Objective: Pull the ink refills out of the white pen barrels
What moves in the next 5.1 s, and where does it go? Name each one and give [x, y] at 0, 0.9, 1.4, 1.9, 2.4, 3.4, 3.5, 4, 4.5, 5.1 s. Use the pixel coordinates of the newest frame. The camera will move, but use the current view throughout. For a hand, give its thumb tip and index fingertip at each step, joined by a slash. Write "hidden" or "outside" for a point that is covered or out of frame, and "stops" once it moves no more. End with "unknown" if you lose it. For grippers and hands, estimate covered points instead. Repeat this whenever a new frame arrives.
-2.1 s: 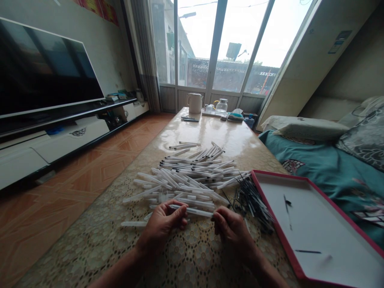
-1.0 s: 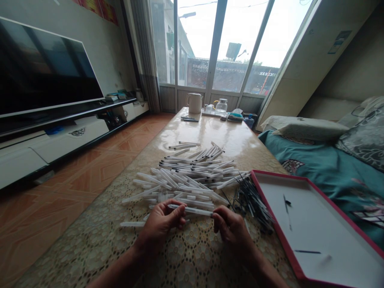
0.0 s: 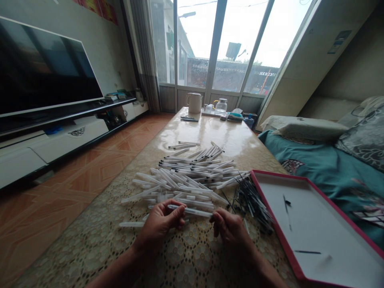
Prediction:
white pen barrel: [191, 210] [186, 205] [166, 189] [157, 192] hidden hidden hidden hidden hidden hidden
thin ink refill: hidden [213, 210] [245, 190] [251, 196] hidden hidden hidden hidden hidden hidden
white pen barrel: hidden hidden hidden hidden hidden [217, 179] [218, 180] [220, 177] [207, 213] [194, 235]
left hand: [189, 208]/[185, 209] [182, 203]/[179, 204] [164, 191]/[161, 189] [154, 194]/[154, 191] [180, 210]/[185, 211] [186, 216]/[189, 221] [186, 216]/[188, 221] [184, 215]/[191, 211] [189, 218]/[191, 216] [193, 232]/[185, 240]
right hand: [214, 214]/[211, 226] [215, 212]/[215, 210] [252, 192]/[252, 195] [249, 195]/[252, 189] [229, 201]/[227, 194] [214, 186]/[208, 188] [213, 187]/[208, 189] [236, 173]/[236, 170] [228, 208]/[226, 204] [198, 239]/[205, 249]

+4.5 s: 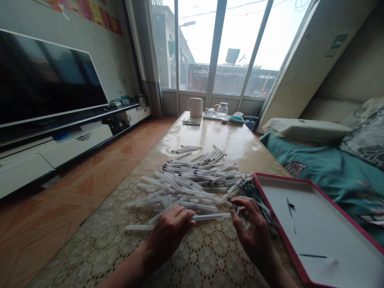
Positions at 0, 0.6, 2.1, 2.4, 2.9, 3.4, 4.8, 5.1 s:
white pen barrel: [211, 216] [199, 238] [198, 215] [196, 211] stops
left hand: [193, 221]/[195, 219] [198, 235]/[190, 242] [193, 212]/[190, 211] [189, 208]/[186, 209] stops
right hand: [232, 211]/[230, 206] [203, 241]/[210, 252] [220, 218]/[216, 233] [219, 218]/[217, 231] [216, 222]/[215, 220] [217, 218]/[216, 219] [217, 219]/[215, 221] [218, 219]/[216, 227]

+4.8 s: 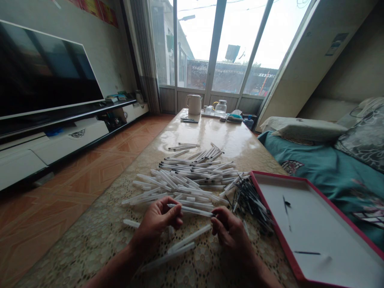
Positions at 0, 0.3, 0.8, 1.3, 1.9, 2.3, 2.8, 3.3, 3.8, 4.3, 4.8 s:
white pen barrel: [191, 210] [192, 210] [190, 207] [190, 210] [165, 189] [153, 192] hidden hidden hidden hidden hidden
white pen barrel: hidden hidden hidden hidden hidden hidden hidden hidden hidden [228, 185] [220, 173]
left hand: [184, 206]/[180, 208] [184, 206]/[180, 209] [181, 204]/[177, 207] [183, 205]/[178, 209] [156, 186]/[151, 188] [146, 187]/[143, 189] [150, 201]/[147, 199] [155, 265]/[158, 270] [177, 221]/[175, 227] [184, 226]/[182, 233] [184, 224]/[182, 231]
right hand: [213, 218]/[211, 220] [214, 217]/[212, 226] [216, 214]/[213, 218] [212, 218]/[212, 223] [256, 198]/[258, 196] [255, 199]/[257, 192] [248, 201]/[249, 195] [230, 207]/[229, 209] [231, 202]/[228, 201] [236, 184]/[228, 182] [228, 176]/[224, 171]

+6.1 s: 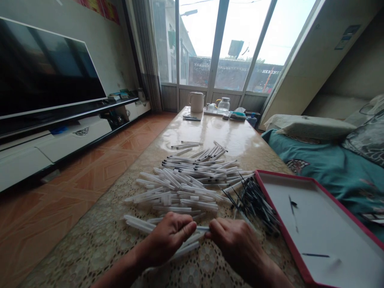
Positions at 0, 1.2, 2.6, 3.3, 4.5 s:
white pen barrel: [198, 228] [199, 215] [194, 207] stops
left hand: [193, 218]/[178, 233] [195, 210]/[195, 210] [189, 205]/[187, 205] stops
right hand: [215, 227]/[221, 236] [216, 214]/[214, 231] [214, 214]/[214, 216] [214, 215]/[213, 214] [215, 214]/[213, 222]

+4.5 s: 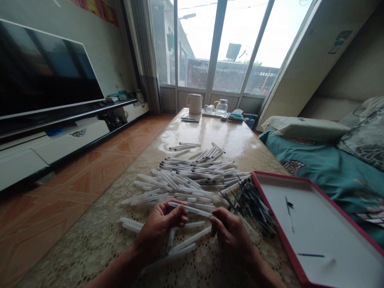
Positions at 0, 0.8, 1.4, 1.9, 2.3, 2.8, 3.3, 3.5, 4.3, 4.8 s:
white pen barrel: [191, 209] [185, 202] [158, 198] hidden hidden hidden hidden hidden hidden hidden
thin ink refill: hidden [212, 210] [253, 199] hidden hidden hidden hidden hidden hidden hidden
white pen barrel: hidden hidden hidden hidden hidden [231, 187] [226, 175] [201, 206] [198, 243] [198, 242]
left hand: [187, 208]/[186, 207] [178, 200]/[176, 199] [159, 193]/[157, 194] [151, 200]/[149, 197] [182, 263]/[191, 232] [182, 241]/[192, 233] [188, 228]/[195, 226] [189, 224]/[196, 207] [198, 247]/[188, 248] [193, 243]/[185, 254]
right hand: [212, 216]/[210, 223] [217, 211]/[219, 219] [257, 197]/[262, 193] [246, 198]/[246, 195] [238, 195]/[238, 195] [237, 186]/[231, 185] [232, 176]/[228, 173] [217, 206]/[213, 205] [205, 251]/[212, 269] [205, 247]/[212, 252]

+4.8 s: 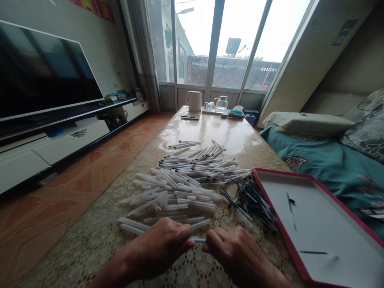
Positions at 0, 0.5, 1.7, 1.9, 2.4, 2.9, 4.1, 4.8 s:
white pen barrel: [197, 240] [196, 241] [200, 225] [194, 211] stops
left hand: [192, 242]/[183, 253] [193, 242]/[183, 249] [202, 227]/[201, 223] [188, 209]/[187, 207] stops
right hand: [204, 245]/[212, 250] [203, 247]/[210, 262] [202, 234]/[203, 240] [221, 212]/[217, 229] [216, 216]/[215, 230] [216, 215]/[215, 228] [214, 216]/[212, 220] [216, 216]/[214, 229]

